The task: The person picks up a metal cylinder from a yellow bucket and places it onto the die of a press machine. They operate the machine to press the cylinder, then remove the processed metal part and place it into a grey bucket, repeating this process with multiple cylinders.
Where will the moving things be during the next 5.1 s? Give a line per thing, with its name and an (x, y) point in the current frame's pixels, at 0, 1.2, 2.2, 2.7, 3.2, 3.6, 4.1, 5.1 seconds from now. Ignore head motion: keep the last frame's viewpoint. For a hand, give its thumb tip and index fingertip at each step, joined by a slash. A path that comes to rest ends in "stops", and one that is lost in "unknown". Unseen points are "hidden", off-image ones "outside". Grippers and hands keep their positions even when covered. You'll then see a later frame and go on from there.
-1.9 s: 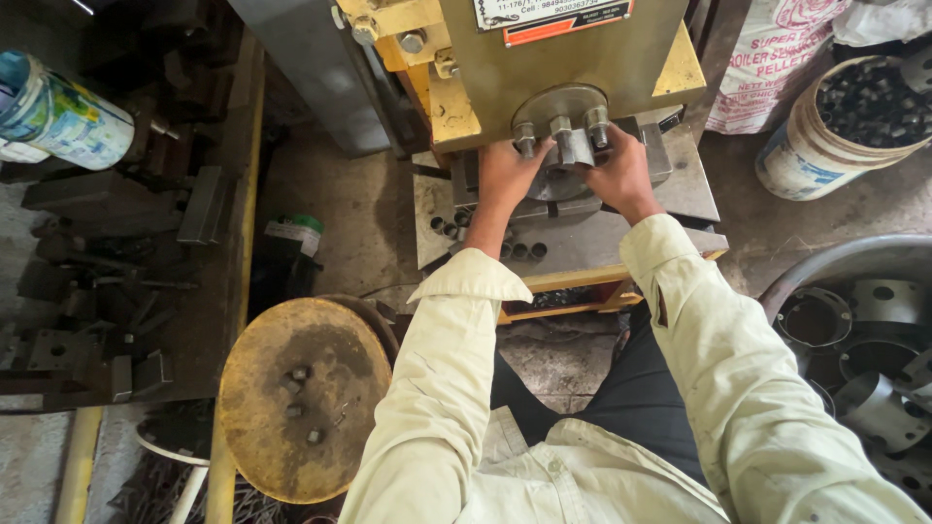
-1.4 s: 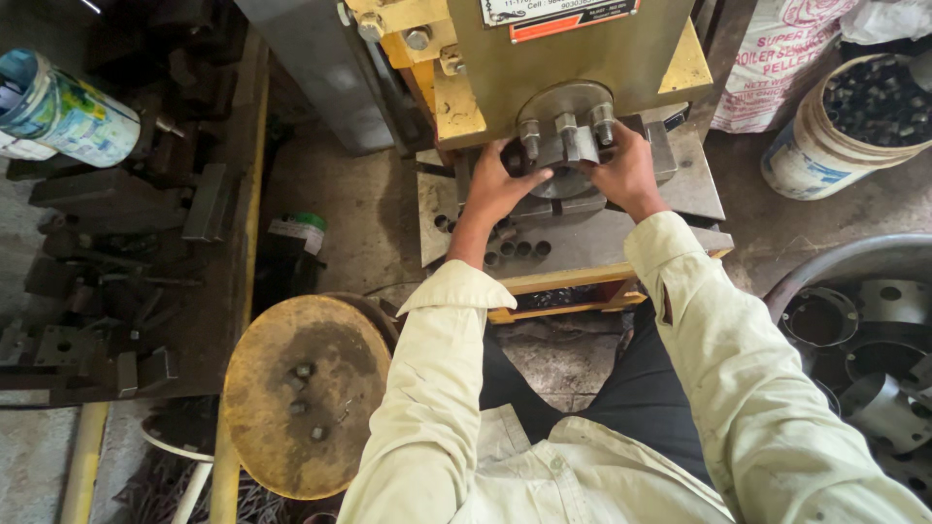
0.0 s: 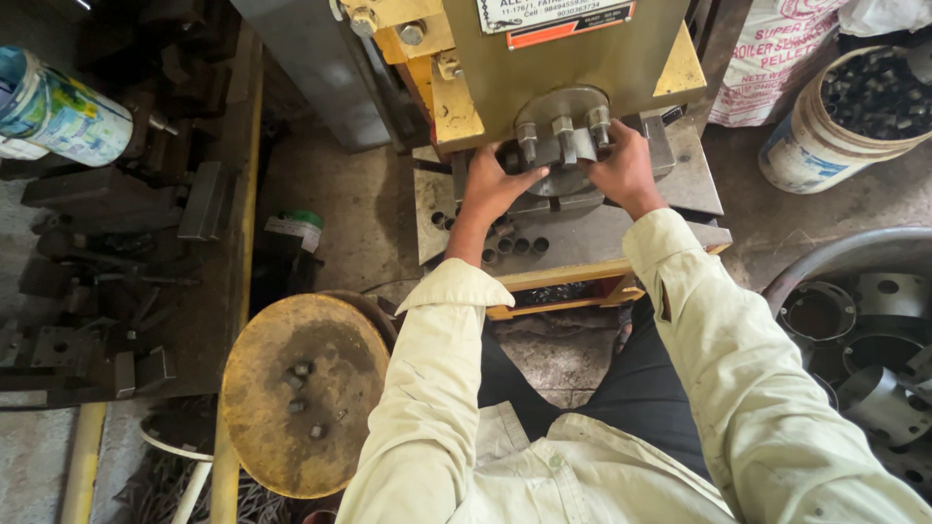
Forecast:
perforated metal cylinder: (571, 151) (539, 319) (485, 367) (506, 348) (544, 331) (543, 352) (544, 337) (552, 184)
small metal bushing: (316, 431) (316, 431) (340, 421) (367, 343) (485, 320) (487, 335) (463, 353) (460, 296)
left hand: (544, 172)/(514, 133) (509, 357)/(480, 279) (344, 423)/(321, 411) (378, 351)/(363, 337) (494, 326)/(482, 305) (500, 343)/(488, 319) (476, 369)/(462, 332) (483, 302)/(460, 269)
right hand: (579, 161)/(588, 132) (557, 365)/(571, 279) (531, 389)/(515, 355) (534, 374)/(542, 312) (564, 365)/(585, 301) (567, 368)/(590, 326) (574, 360)/(591, 319) (574, 211)/(588, 152)

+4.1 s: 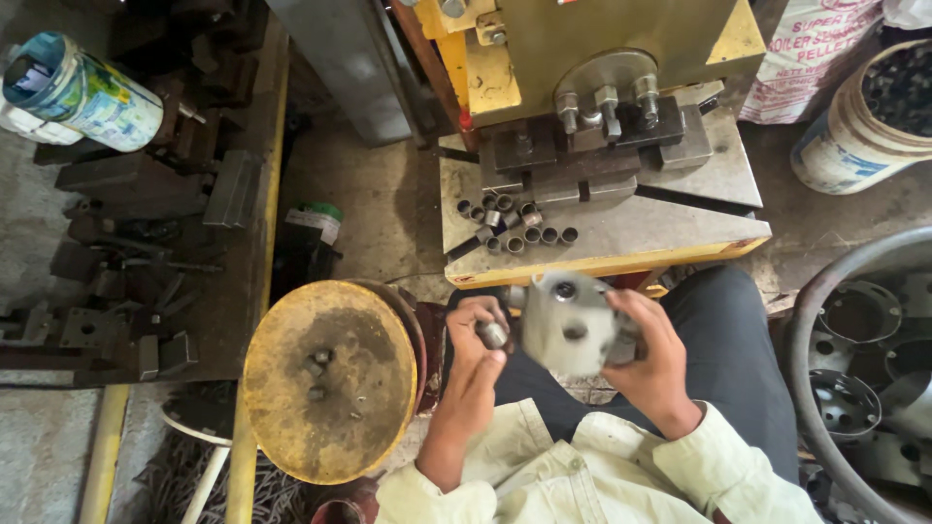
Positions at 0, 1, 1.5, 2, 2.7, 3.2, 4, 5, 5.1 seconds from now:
perforated metal cylinder: (571, 325) (581, 171) (591, 146) (596, 134) (592, 140) (595, 137) stops
small metal bushing: (492, 335) (489, 279) (536, 179) hidden hidden hidden hidden hidden hidden
left hand: (505, 352)/(491, 314) (511, 287)/(488, 253) (541, 195)/(525, 165) (581, 124)/(557, 133) (575, 122)/(557, 128) (576, 121)/(560, 129) (555, 168)/(534, 119) stops
right hand: (601, 349)/(622, 305) (603, 200)/(619, 140) (617, 154)/(617, 124) (604, 156)/(618, 116) (603, 150)/(619, 115) (607, 143)/(617, 116) stops

